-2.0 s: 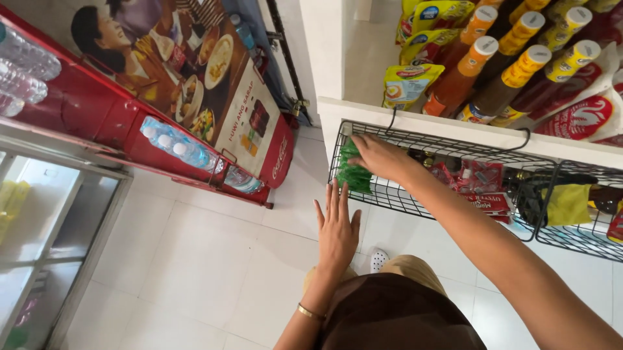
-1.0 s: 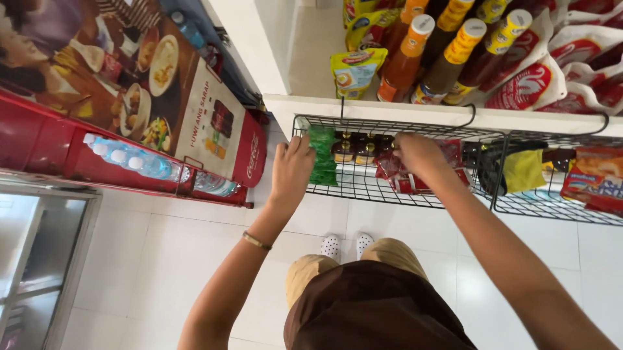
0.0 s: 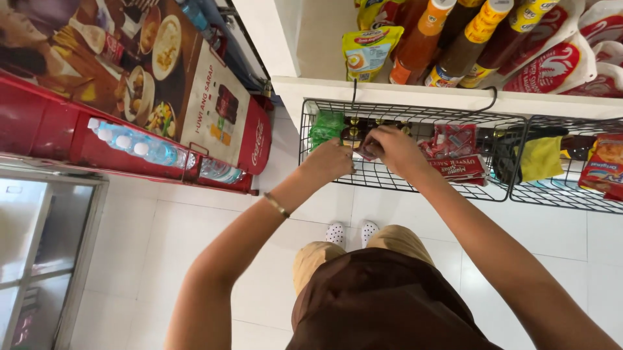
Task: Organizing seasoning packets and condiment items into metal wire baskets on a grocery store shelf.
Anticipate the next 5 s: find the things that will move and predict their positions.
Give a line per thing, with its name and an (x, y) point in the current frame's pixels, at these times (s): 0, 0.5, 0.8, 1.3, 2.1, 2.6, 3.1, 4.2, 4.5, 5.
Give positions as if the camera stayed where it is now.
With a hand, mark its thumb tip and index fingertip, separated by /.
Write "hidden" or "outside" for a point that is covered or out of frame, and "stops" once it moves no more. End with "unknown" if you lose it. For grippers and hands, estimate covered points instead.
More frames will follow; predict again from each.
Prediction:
bunch of red oyster sauce sachets: (458, 168) (458, 168) (458, 168) (458, 168) (443, 170) (517, 154) (590, 164) (581, 171) stops
small red seasoning packet: (368, 152) (372, 160) (368, 163) (369, 162) (366, 161) (370, 160) (374, 162) (366, 167) stops
small red seasoning packet: hidden hidden hidden hidden hidden hidden hidden (367, 149) (359, 156) (353, 155)
left hand: (340, 158)/(348, 164) (334, 155)/(336, 161) (355, 149)/(356, 153) (361, 146)/(368, 141) (382, 174)/(372, 170) (381, 170)/(366, 172) (381, 171)/(367, 176) (365, 162)/(359, 166) (316, 157)/(321, 151) (328, 161)/(335, 155)
right hand: (368, 147)/(370, 146) (368, 164)/(369, 161) (365, 166)/(367, 163) (359, 167)/(362, 165) (455, 191)/(451, 160) (539, 176)/(530, 156) (605, 191)/(603, 176) (360, 151)/(360, 149) (381, 173)/(358, 163) (368, 161)/(362, 159)

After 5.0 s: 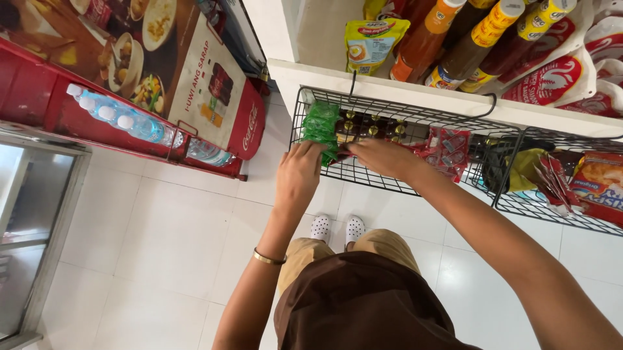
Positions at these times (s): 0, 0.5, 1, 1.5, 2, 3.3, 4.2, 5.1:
small red seasoning packet: (345, 150) (366, 160) (372, 144) (374, 144) (369, 140) hidden hidden hidden
small red seasoning packet: hidden hidden hidden hidden hidden (396, 153) (414, 154) (389, 146)
left hand: (319, 154)/(326, 149) (358, 163)/(350, 166) (350, 155)/(353, 160) (352, 151)/(351, 153) (355, 159)/(357, 164) (352, 144)/(346, 154) (355, 153)/(361, 149) (380, 160)/(381, 127)
right hand: (359, 157)/(354, 154) (376, 161)/(374, 167) (378, 148)/(380, 157) (389, 140)/(382, 140) (381, 147)/(372, 145) (406, 149)/(404, 138) (423, 157)/(419, 138) (401, 141)/(403, 132)

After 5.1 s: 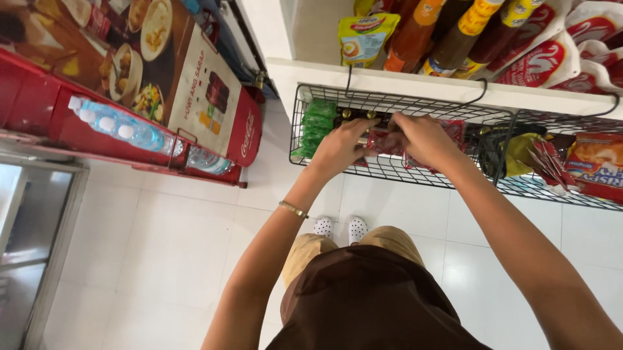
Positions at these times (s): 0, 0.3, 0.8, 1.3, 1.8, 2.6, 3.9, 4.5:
small red seasoning packet: (384, 142) (377, 124) (351, 151) hidden hidden hidden hidden hidden
small red seasoning packet: hidden hidden hidden (415, 153) (415, 154) (351, 148) (356, 149) hidden
small red seasoning packet: hidden hidden hidden hidden hidden hidden (427, 148) (352, 143)
left hand: (376, 156)/(375, 123) (366, 131)/(365, 123) (330, 124)/(337, 116) (366, 149)/(353, 153) (366, 158)/(354, 155) (322, 132)/(337, 120) (328, 129)/(338, 107) (318, 120)/(325, 103)
right hand: (396, 137)/(396, 128) (373, 132)/(380, 124) (344, 153)/(348, 144) (418, 153)/(414, 129) (420, 150)/(417, 135) (355, 145)/(346, 132) (427, 148)/(422, 134) (351, 140)/(348, 135)

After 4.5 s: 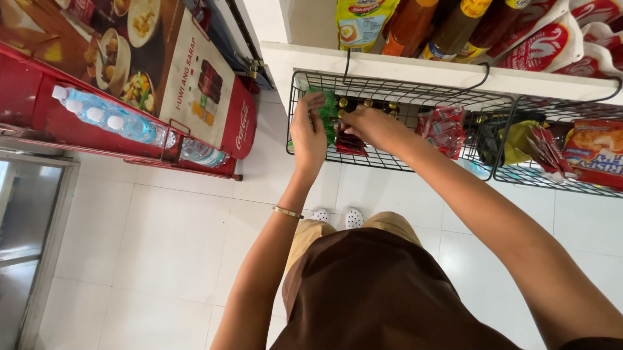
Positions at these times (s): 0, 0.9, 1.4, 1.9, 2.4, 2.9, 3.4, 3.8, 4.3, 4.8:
small red seasoning packet: hidden (417, 128) (413, 130) (353, 108) (345, 130) (351, 129) (351, 129) hidden hidden hidden
small red seasoning packet: hidden hidden hidden hidden hidden (420, 126) (399, 117) (352, 121) stops
left hand: (313, 111)/(320, 92) (316, 111)/(316, 94) (316, 115)/(313, 101) (318, 112)/(328, 99) (325, 116)/(332, 103) (333, 120)/(341, 109) (337, 117)/(344, 107) (338, 120)/(348, 106) (343, 132)/(350, 125) (334, 124)/(346, 114)
right hand: (347, 131)/(344, 125) (435, 120)/(433, 107) (426, 129)/(425, 122) (358, 109)/(360, 103) (349, 128)/(349, 127) (420, 131)/(419, 121) (411, 113)/(408, 109) (365, 125)/(362, 121) (428, 151)/(427, 121) (432, 142)/(427, 129)

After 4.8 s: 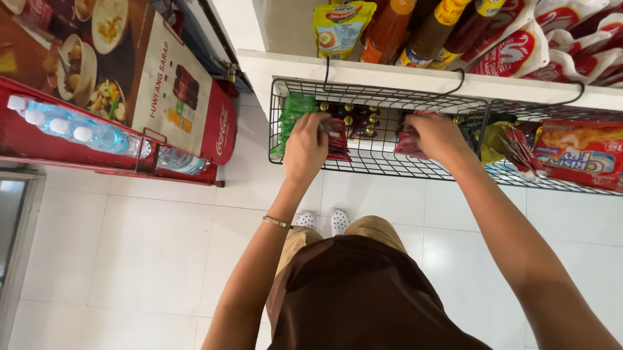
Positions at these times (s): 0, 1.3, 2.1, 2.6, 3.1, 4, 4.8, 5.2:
small red seasoning packet: (409, 136) (329, 127) (329, 127) hidden hidden hidden hidden hidden
small red seasoning packet: hidden (398, 160) (399, 151) (354, 120) (329, 118) (339, 111) stops
left hand: (319, 129)/(330, 118) (305, 126)/(315, 118) (307, 125)/(317, 118) (307, 127)/(316, 121) (313, 128)/(315, 117) (336, 138)/(330, 115) (340, 132)/(331, 116) (340, 130)/(329, 128)
right hand: (415, 142)/(409, 129) (385, 140)/(386, 133) (399, 156)/(394, 150) (372, 118)/(376, 109) (343, 109)/(345, 108) (352, 104)/(351, 99) (359, 108)/(351, 99) (350, 109)/(346, 99)

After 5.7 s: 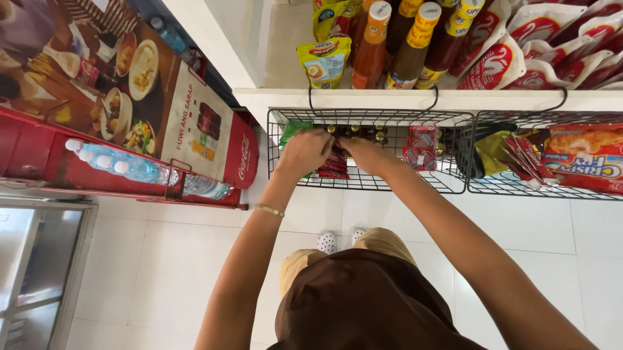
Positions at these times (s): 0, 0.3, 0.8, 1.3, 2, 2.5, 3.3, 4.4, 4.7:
small red seasoning packet: (421, 141) (421, 141) (417, 134) (331, 137) (338, 138) (339, 137) (339, 137) hidden hidden
small red seasoning packet: hidden hidden hidden (425, 142) (425, 142) (413, 157) (387, 148) (327, 129) (331, 131)
left hand: (330, 144)/(325, 145) (334, 148)/(329, 137) (344, 153)/(335, 146) (341, 160)/(334, 145) (331, 155)/(333, 143) (333, 155)/(334, 149) (333, 154)/(334, 147) (353, 157)/(354, 159) (346, 160)/(344, 154)
right hand: (355, 153)/(337, 141) (349, 156)/(336, 140) (413, 162)/(408, 144) (356, 139)/(340, 126) (349, 149)/(340, 137) (422, 150)/(404, 126) (404, 148)/(394, 135) (344, 144)/(328, 126) (349, 140)/(328, 127)

